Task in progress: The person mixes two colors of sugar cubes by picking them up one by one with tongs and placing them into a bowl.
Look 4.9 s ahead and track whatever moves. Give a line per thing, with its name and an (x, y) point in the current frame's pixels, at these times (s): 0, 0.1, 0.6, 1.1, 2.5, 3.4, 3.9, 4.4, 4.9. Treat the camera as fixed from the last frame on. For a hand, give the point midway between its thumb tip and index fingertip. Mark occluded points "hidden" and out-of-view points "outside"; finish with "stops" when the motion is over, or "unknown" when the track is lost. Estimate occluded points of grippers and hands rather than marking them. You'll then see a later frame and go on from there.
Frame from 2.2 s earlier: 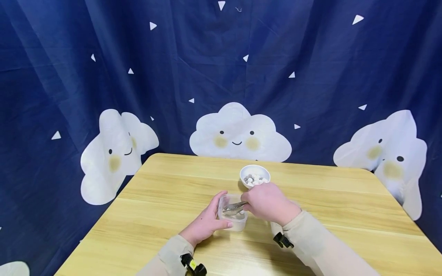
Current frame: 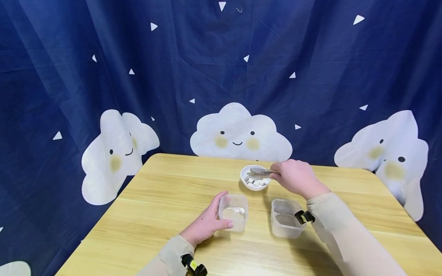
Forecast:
metal tongs: (266, 172) (265, 173) (254, 186) (245, 203) (242, 207) (258, 178) (262, 174) (263, 173) (271, 174)
white sugar cube: (241, 211) (241, 211) (241, 211) hidden (235, 211) (245, 178) (250, 175) hidden hidden
right hand: (272, 179) (271, 180) (263, 189) (252, 204) (248, 208) (265, 183) (267, 181) (268, 180) (280, 181)

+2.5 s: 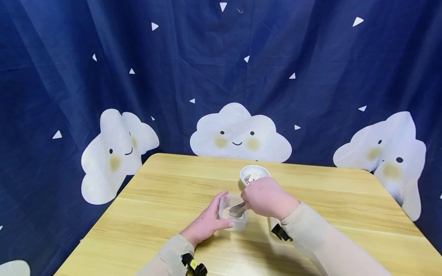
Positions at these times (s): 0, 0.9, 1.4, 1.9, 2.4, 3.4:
metal tongs: (242, 207) (258, 177) (262, 174) (263, 173) (271, 174) (304, 200)
white sugar cube: (235, 211) (245, 178) (250, 175) hidden hidden hidden
right hand: (248, 208) (266, 183) (267, 180) (268, 180) (280, 181) (306, 206)

